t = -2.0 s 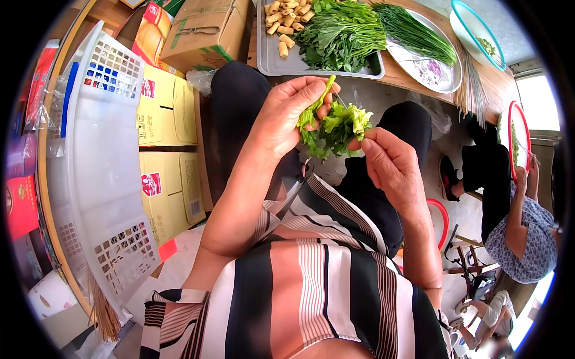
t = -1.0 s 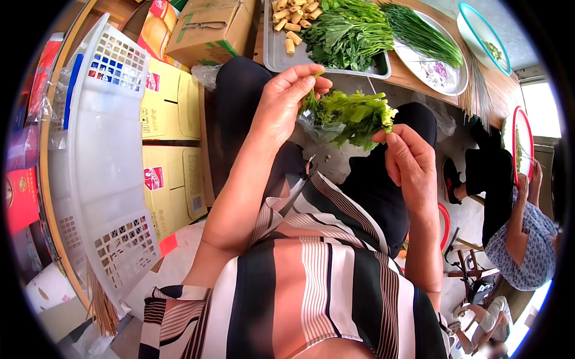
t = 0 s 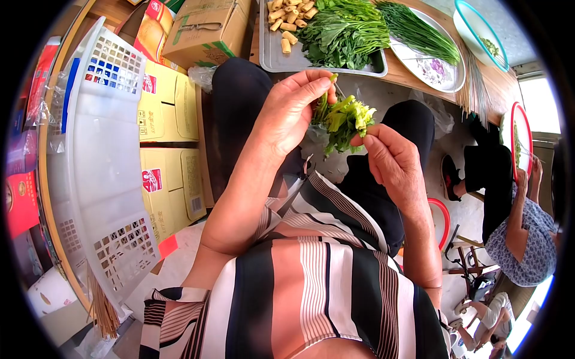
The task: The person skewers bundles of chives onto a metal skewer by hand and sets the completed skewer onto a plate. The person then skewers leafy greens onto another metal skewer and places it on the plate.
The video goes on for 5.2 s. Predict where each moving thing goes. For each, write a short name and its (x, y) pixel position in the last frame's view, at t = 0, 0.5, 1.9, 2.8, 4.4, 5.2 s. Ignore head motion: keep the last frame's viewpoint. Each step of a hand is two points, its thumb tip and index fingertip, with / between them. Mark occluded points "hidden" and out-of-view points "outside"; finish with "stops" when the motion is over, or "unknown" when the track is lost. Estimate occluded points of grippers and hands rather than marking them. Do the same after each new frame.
metal skewer with leafy greens: (352, 120) (351, 120) (345, 128) (347, 133) (392, 102) (389, 105)
leafy celery sprig: (323, 105) (321, 105) (307, 117) (325, 135) hidden hidden
left hand: (326, 81)/(332, 78) (328, 83)/(333, 80) (322, 94)/(328, 89) (355, 121)/(358, 117) (357, 4)/outside outside

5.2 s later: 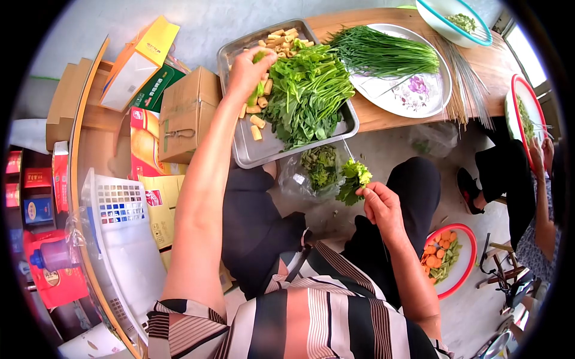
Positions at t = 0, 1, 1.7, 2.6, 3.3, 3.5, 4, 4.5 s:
metal skewer with leafy greens: (354, 180) (348, 185) (354, 197) (291, 259) (290, 259) (290, 259) (291, 243) (294, 247)
handful of celery sprigs: (259, 74) (281, 103) (264, 163) (246, 240) (245, 242) (244, 244) (249, 251) (257, 237)
left hand: (271, 54)/(274, 57) (291, 96)/(292, 89) (263, 127)/(264, 120) (238, 211)/(244, 194) (239, 215)/(249, 200) (238, 217)/(248, 203) (241, 220)/(258, 211) (242, 203)/(264, 203)
right hand: (366, 189)/(359, 196) (362, 194)/(355, 200) (373, 215)/(363, 220) (310, 276)/(307, 275) unknown

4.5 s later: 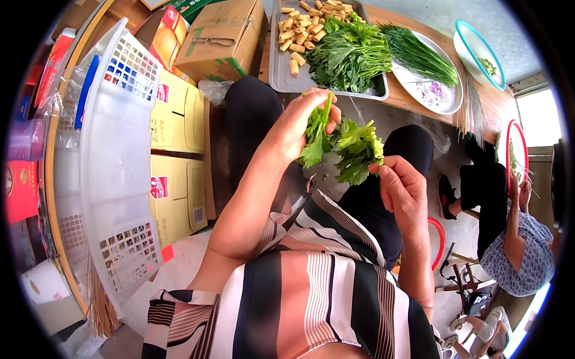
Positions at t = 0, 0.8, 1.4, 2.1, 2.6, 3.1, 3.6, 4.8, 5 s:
metal skewer with leafy greens: (360, 150) (359, 151) (357, 152) (353, 151) (352, 150) stops
handful of celery sprigs: (316, 135) (320, 131) (322, 133) (318, 130) (320, 126) (317, 124) (315, 121) (310, 121) (310, 121)
left hand: (326, 89)/(336, 102) (318, 91)/(327, 94) (331, 101)/(333, 94) (328, 99)/(326, 94) (333, 100)/(328, 95) unknown

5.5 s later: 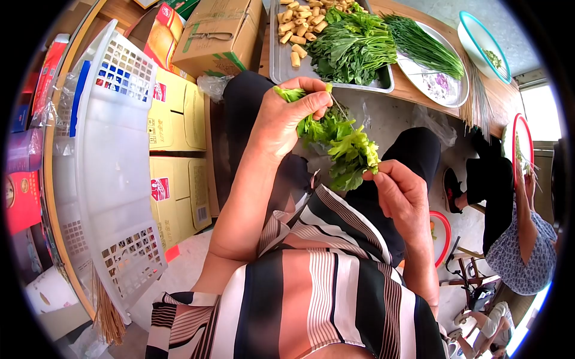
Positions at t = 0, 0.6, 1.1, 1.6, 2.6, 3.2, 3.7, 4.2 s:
metal skewer with leafy greens: (356, 156) (357, 159) (359, 141) (357, 145) (352, 150) (350, 149) (357, 146) (364, 145)
handful of celery sprigs: (312, 122) (312, 128) (303, 116) (315, 121) (315, 121) (323, 130) (329, 141) hidden
left hand: (327, 94)/(324, 90) (332, 105)/(329, 102) (322, 94)/(324, 85) (314, 92)/(330, 92) (320, 92)/(331, 99) (332, 105)/(338, 108) (364, 135)/(371, 123) (369, 130)/(373, 124)
right hand: (378, 174)/(368, 179) (379, 176)/(369, 183) (384, 157)/(371, 165) (381, 162)/(371, 170) (375, 172)/(364, 178) (374, 169)/(363, 176) (390, 163)/(376, 170) (395, 163)/(383, 170)

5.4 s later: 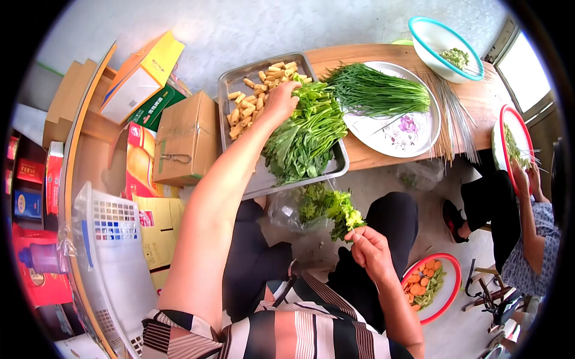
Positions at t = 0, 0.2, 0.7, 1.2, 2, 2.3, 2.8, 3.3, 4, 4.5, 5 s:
metal skewer with leafy greens: (345, 214) (345, 209) (342, 213) (339, 216) (341, 212) (343, 212) (347, 212) (345, 212) (344, 216) (347, 222) (352, 230)
small green celery sprig: hidden hidden hidden hidden hidden hidden hidden hidden hidden (304, 178) (314, 183)
left hand: (296, 97)/(299, 85) (305, 96)/(317, 76) (305, 101)/(303, 90) (306, 135)/(305, 119) (273, 99)/(271, 95) (288, 120)/(288, 115) (306, 91)/(305, 89) (309, 92)/(306, 85) (283, 117)/(286, 108) (304, 170)/(305, 167) (314, 187)/(316, 183)

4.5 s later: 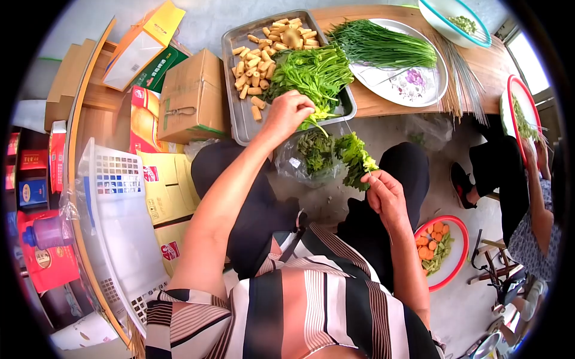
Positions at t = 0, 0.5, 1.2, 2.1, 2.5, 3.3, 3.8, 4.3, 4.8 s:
metal skewer with leafy greens: (357, 160) (362, 166) (286, 213) (284, 216) (284, 218) (353, 197) (365, 196) (341, 196) (301, 204)
small green celery sprig: (311, 118) (322, 119) (242, 184) (237, 188) (253, 196) hidden hidden hidden hidden
pale yellow-green celery sprig: (323, 111) (323, 111) (323, 111) (323, 111) (323, 111) (324, 107) (327, 101) (274, 103) (278, 150)
left hand: (311, 110)/(312, 107) (321, 123)/(323, 119) (238, 166)/(251, 156) (234, 169)/(248, 162) (248, 177)/(261, 173) (321, 112)/(325, 110) (324, 111)/(323, 112) (264, 99)/(260, 92) (257, 144)/(265, 134)
right hand: (372, 177)/(364, 182) (378, 184)/(370, 189) (316, 241)/(309, 242) unknown

